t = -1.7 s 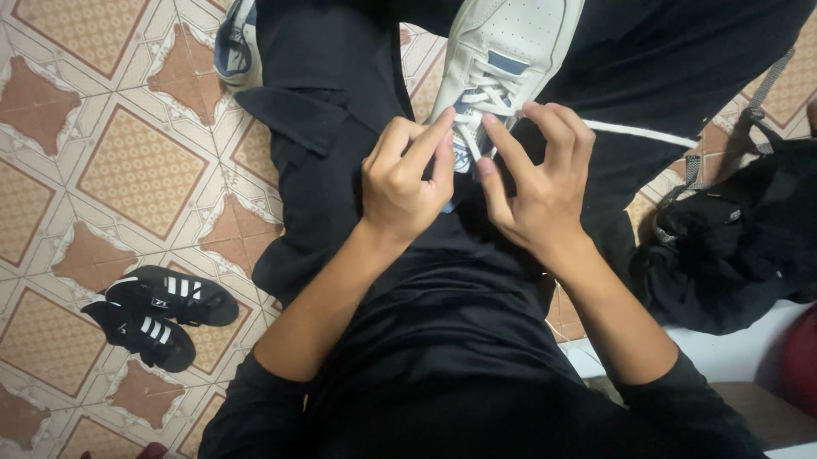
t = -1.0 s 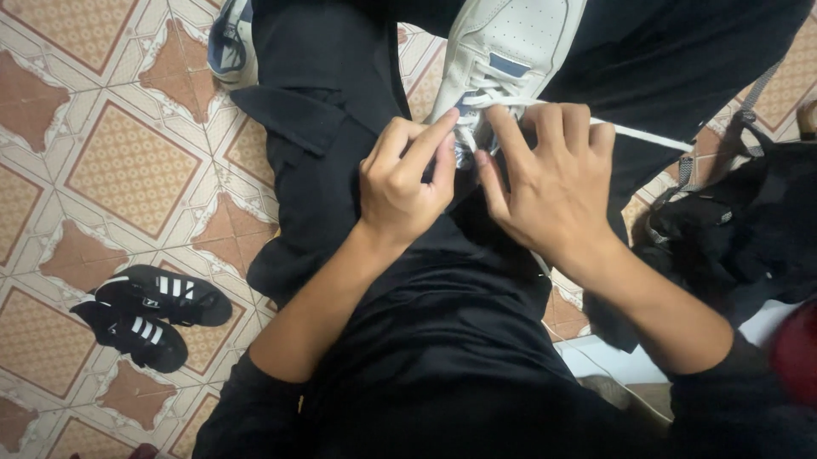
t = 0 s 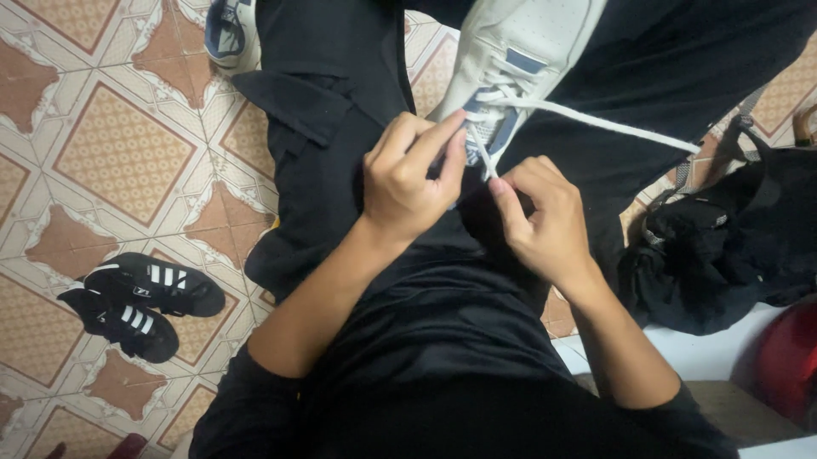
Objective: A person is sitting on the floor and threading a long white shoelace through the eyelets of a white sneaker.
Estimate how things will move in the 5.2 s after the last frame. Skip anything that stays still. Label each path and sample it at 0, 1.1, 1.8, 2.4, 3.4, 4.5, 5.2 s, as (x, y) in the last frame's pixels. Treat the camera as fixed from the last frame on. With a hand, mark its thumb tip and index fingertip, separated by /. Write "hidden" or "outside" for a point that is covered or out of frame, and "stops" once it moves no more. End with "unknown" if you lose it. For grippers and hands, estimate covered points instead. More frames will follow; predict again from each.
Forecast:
white sneaker with blue trim: (514, 71) (551, 73) (561, 85) (654, 211) (654, 211) (583, 123) (577, 126)
long white shoelace: (495, 105) (518, 110) (574, 158) (525, 199) (525, 154) (509, 154) (484, 154)
left hand: (461, 126)/(466, 110) (497, 126)/(498, 121) (562, 152)/(556, 138) outside (501, 235)/(506, 216) (492, 153)/(494, 157) (466, 152)/(449, 159)
right hand: (493, 177)/(500, 202) (552, 128)/(565, 113) (696, 217)/(680, 239) (786, 332)/(769, 359) (501, 225)/(504, 229) (485, 173)/(470, 186) (467, 195)/(457, 217)

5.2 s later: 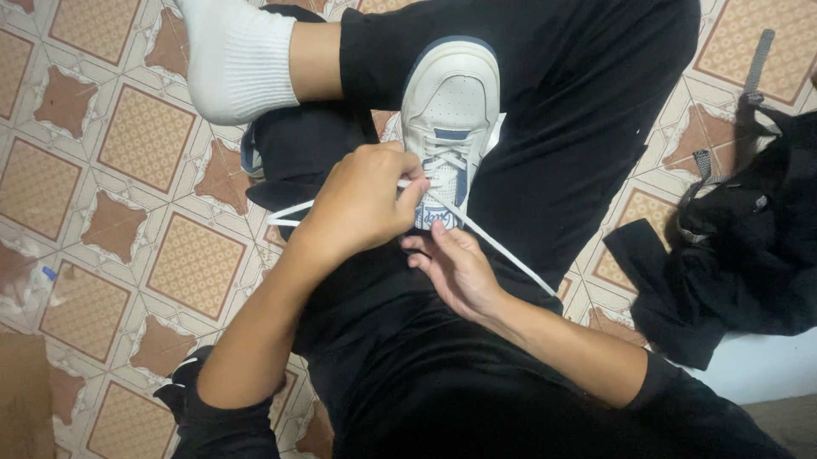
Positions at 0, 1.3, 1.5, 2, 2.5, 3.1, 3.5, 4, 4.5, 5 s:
white sneaker with blue trim: (448, 143) (452, 140) (453, 140) (443, 139) (445, 142) (448, 134) (449, 127) (447, 130) (452, 125) (454, 122)
long white shoelace: (434, 181) (436, 179) (436, 179) (437, 170) (435, 176) (444, 177) (461, 208) (477, 228) (481, 223) (399, 174)
left hand: (417, 184)/(407, 194) (420, 179)/(419, 178) (422, 181)/(417, 183) (418, 179)/(405, 185) (423, 182)/(419, 186) (439, 183)/(431, 178) (453, 172)/(450, 180) (460, 169)/(456, 174) (492, 179)/(481, 178) (501, 182)/(503, 159)
right hand: (439, 219)/(432, 240) (441, 220)/(432, 236) (441, 220)/(430, 234) (435, 223)/(417, 228) (435, 223)/(419, 227) (433, 219)/(416, 224) (430, 228)/(417, 227) (425, 232)/(415, 224) (437, 244)/(427, 256) (493, 180)/(487, 190)

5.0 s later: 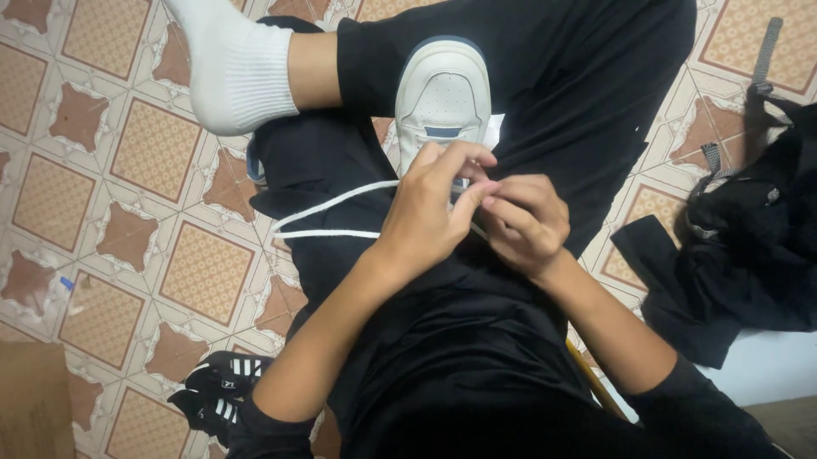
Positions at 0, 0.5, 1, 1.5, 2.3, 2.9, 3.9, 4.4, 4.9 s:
white sneaker with blue trim: (442, 133) (437, 128) (432, 138) (432, 134) (428, 133) (427, 136) (427, 143) stops
long white shoelace: (392, 184) (441, 180) (454, 189) (450, 182) (454, 174) (455, 171) (424, 178) (428, 186) (428, 185)
left hand: (492, 189)/(492, 167) (472, 181)/(462, 148) (477, 187)/(447, 163) (481, 188)/(453, 169) (452, 173)/(448, 168) (451, 168)/(456, 158) (417, 198)/(397, 187) (415, 211)/(401, 217) (417, 211)/(407, 212)
right hand: (485, 186)/(479, 197) (474, 174)/(473, 174) (478, 183)/(477, 183) (484, 193)/(483, 188) (488, 174)/(490, 168) (473, 174)/(476, 168) (472, 158)/(468, 147) (477, 168)/(471, 157) (478, 169)/(475, 158)

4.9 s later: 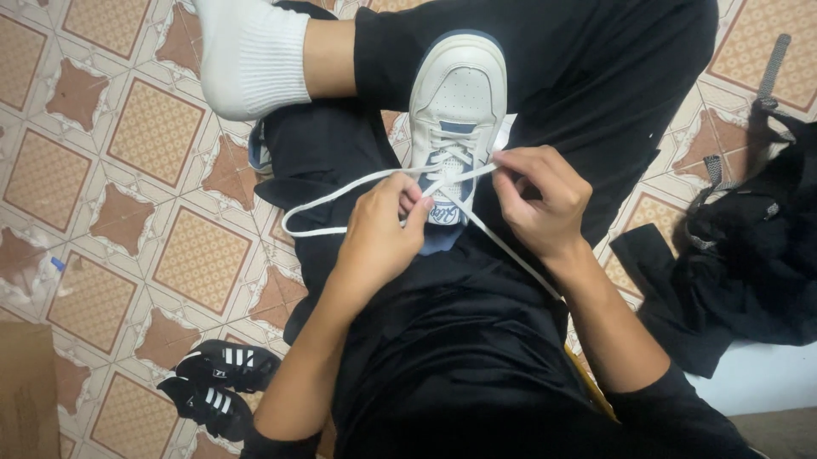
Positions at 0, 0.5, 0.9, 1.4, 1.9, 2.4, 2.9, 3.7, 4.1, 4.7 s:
long white shoelace: (444, 179) (443, 178) (438, 174) (444, 167) (445, 165) (447, 166) (446, 161) (451, 164) (451, 168) (447, 177)
left hand: (431, 205)/(421, 204) (418, 197)/(413, 210) (412, 171)/(409, 180) (424, 164)/(408, 158) (455, 193)/(451, 187) (444, 187)/(450, 181) (447, 181)/(452, 173) (455, 180)/(451, 184) (461, 185)/(455, 187) (424, 219)/(423, 223)
right hand: (498, 164)/(495, 153) (496, 165)/(495, 153) (498, 167)/(497, 165) (492, 165)/(499, 154) (477, 158)/(484, 155) (472, 161)/(483, 161) (460, 169)/(471, 174) (457, 184)/(473, 167) (466, 189)/(480, 169) (465, 185)/(474, 179)

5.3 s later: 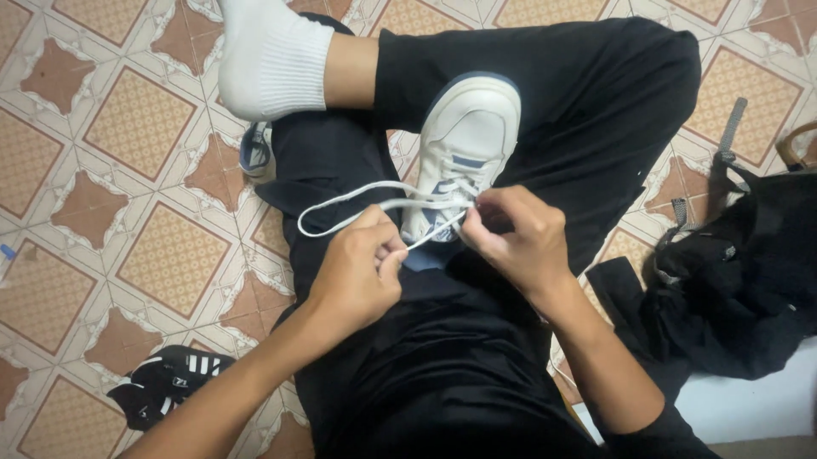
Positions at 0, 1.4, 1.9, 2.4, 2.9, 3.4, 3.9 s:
white sneaker with blue trim: (462, 170) (480, 160) (473, 157) (479, 160) (487, 157) (479, 160) (480, 161)
long white shoelace: (453, 204) (470, 202) (468, 200) (469, 203) (479, 198) (471, 204) (472, 206)
right hand: (468, 206)/(477, 201) (490, 199)/(500, 190) (485, 193)/(496, 186) (489, 198)/(497, 193) (488, 193)/(502, 186) (480, 194)/(495, 188) (480, 198)/(497, 189)

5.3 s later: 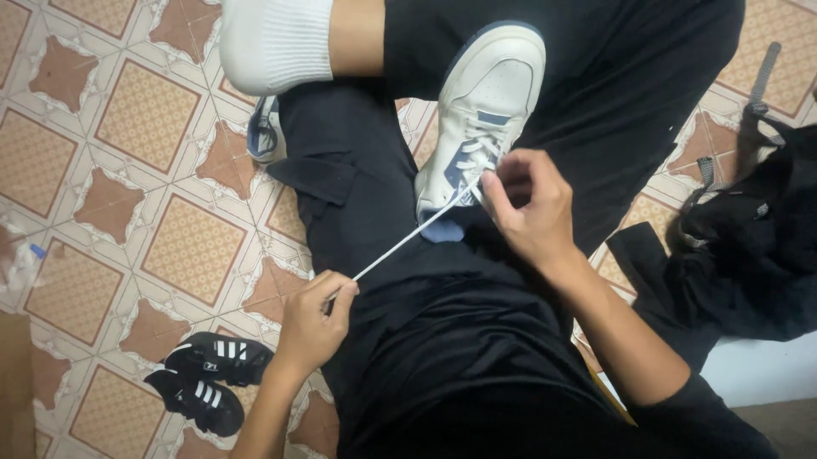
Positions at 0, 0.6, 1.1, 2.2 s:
left hand: (354, 284)/(356, 303) (346, 260)/(350, 277) (330, 259)/(334, 278) (432, 219)/(426, 207)
right hand: (484, 177)/(500, 167) (481, 218)/(483, 225) (507, 231)/(505, 245) (473, 202)/(492, 173)

